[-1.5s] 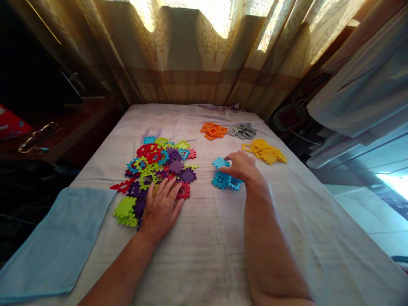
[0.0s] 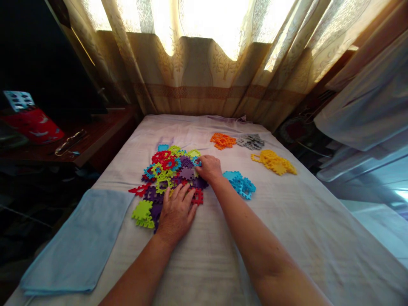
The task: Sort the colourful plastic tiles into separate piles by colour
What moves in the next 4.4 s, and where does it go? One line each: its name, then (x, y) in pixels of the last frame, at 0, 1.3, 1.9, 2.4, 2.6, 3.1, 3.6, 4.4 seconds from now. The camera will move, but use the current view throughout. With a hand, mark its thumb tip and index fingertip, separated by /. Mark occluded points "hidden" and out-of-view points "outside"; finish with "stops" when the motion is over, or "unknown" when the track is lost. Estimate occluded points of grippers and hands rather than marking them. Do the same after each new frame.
blue open-frame tile: (156, 169) (156, 169) (155, 168) (142, 160) (169, 157) (236, 177) (234, 175) hidden
left hand: (195, 203)/(195, 190) (168, 186)/(168, 176) (147, 172)/(145, 168) (135, 161)/(134, 158) (161, 157)/(158, 153) (231, 174)/(229, 172) (227, 178)/(225, 176) (179, 168)/(174, 166)
right hand: (198, 166)/(198, 162) (260, 184)/(257, 179) (258, 184)/(254, 179) (257, 184)/(252, 179) (257, 184)/(252, 179) stops

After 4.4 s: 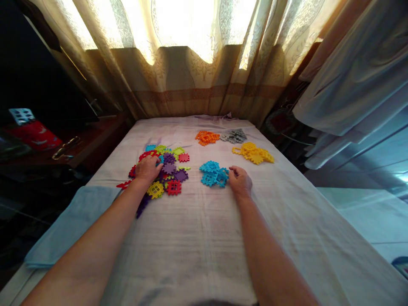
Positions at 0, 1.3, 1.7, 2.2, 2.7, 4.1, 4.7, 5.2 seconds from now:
blue plastic tile: (160, 159) (207, 166) hidden hidden hidden hidden hidden hidden
blue plastic tile: hidden hidden hidden hidden hidden (181, 163) (208, 166) hidden
pile of mixed-colour tiles: (158, 176) (158, 176) (154, 173) (156, 175) (154, 173) (150, 178) stops
left hand: (162, 164)/(159, 163) (210, 168)/(208, 165) (184, 165)/(184, 159) (152, 166)/(148, 164) (176, 170)/(173, 164) (176, 166)/(177, 167) (205, 173)/(208, 166) (178, 189)/(180, 182)
right hand: (231, 172)/(229, 168) (231, 171)/(228, 168) (231, 172)/(228, 169) (231, 173)/(228, 169) (230, 172)/(228, 170) (230, 172)/(227, 170) (223, 169)/(228, 162) (202, 181)/(203, 167)

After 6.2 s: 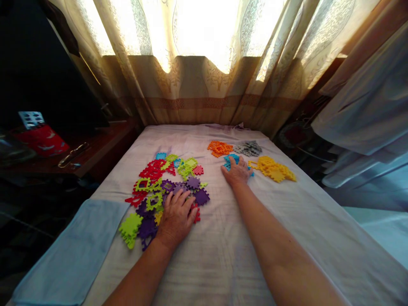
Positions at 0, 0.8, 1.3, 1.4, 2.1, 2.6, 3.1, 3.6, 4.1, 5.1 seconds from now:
blue cut-out tile: (178, 162) (178, 162) (178, 162) (178, 162) (178, 162) (178, 162) (177, 164) (180, 156) (210, 154) hidden
red window tile: (196, 214) (196, 214) (190, 212) (189, 211) (191, 205) stops
pile of mixed-colour tiles: (161, 193) (161, 193) (160, 195) (160, 196) (166, 187) (171, 185) stops
left hand: (195, 208)/(196, 199) (194, 205)/(195, 199) (190, 204)/(193, 195) (184, 205)/(187, 195) (168, 199)/(163, 188) (155, 173)/(153, 171) (159, 176)/(157, 173) stops
right hand: (223, 166)/(229, 158) (222, 168)/(225, 159) (209, 183)/(209, 175) (208, 184)/(207, 178) (204, 189)/(203, 186) (202, 175)/(199, 173) (175, 167)/(178, 162) (177, 160)/(182, 148) (205, 156)/(209, 150) (199, 155)/(199, 152)

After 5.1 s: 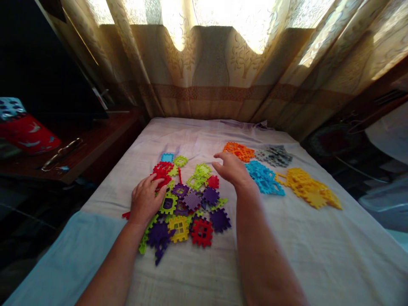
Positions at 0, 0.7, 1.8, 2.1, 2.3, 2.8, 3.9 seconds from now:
solid blue square tile: (167, 158) (165, 157) (256, 188) (254, 191) stops
solid purple tile: (220, 220) (220, 220) (220, 220) (220, 220) (220, 220) (227, 225) (259, 229)
purple cut-out tile: hidden hidden (160, 249) (160, 249) (160, 249) (173, 246) (171, 244)
left hand: (164, 186)/(163, 181) (161, 183)/(162, 183) (164, 184)/(165, 182) (158, 188)/(162, 181) (158, 213)/(154, 199) (184, 246)/(176, 222) (178, 244)/(175, 222)
right hand: (214, 163)/(213, 157) (168, 157)/(166, 154) (270, 183)/(268, 176) (235, 221)/(229, 210) (223, 235)/(222, 212) (223, 237)/(223, 231) (256, 233)/(253, 228)

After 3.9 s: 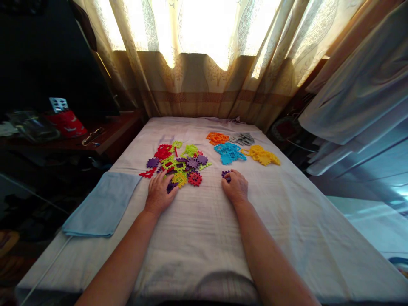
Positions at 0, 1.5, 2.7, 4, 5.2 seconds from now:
purple cut-out tile: (171, 186) (182, 188) (229, 174) stops
solid purple tile: (164, 183) (164, 183) (164, 183) (164, 184) (184, 186)
left hand: (175, 186)/(173, 175) (181, 192)/(183, 182) (171, 187)/(169, 177) (169, 188)/(163, 178) (187, 195)/(184, 176)
right hand: (225, 179)/(224, 178) (198, 185)/(196, 188) (238, 173)/(237, 179) (240, 174)/(239, 179) (199, 185)/(198, 187)

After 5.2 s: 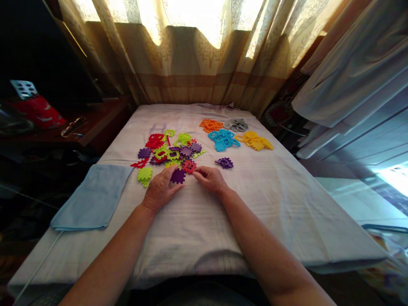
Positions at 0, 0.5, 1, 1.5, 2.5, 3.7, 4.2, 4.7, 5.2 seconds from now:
solid purple tile: (178, 176) (189, 171) (232, 161) stops
purple open-frame tile: hidden hidden hidden hidden (186, 164) (222, 164) stops
red window tile: (189, 167) (189, 167) (189, 167) (191, 167) (172, 176) stops
left hand: (182, 184)/(177, 166) (186, 186)/(182, 167) (183, 184)/(182, 171) (191, 183)/(191, 170) (173, 176)/(171, 181) stops
right hand: (193, 174)/(192, 175) (197, 169)/(196, 174) (241, 161)/(238, 165) (242, 162)/(240, 164) (186, 172)/(190, 166) (223, 171)/(224, 165) (209, 172)/(206, 169) (190, 166)/(189, 159) (184, 167)/(185, 161)

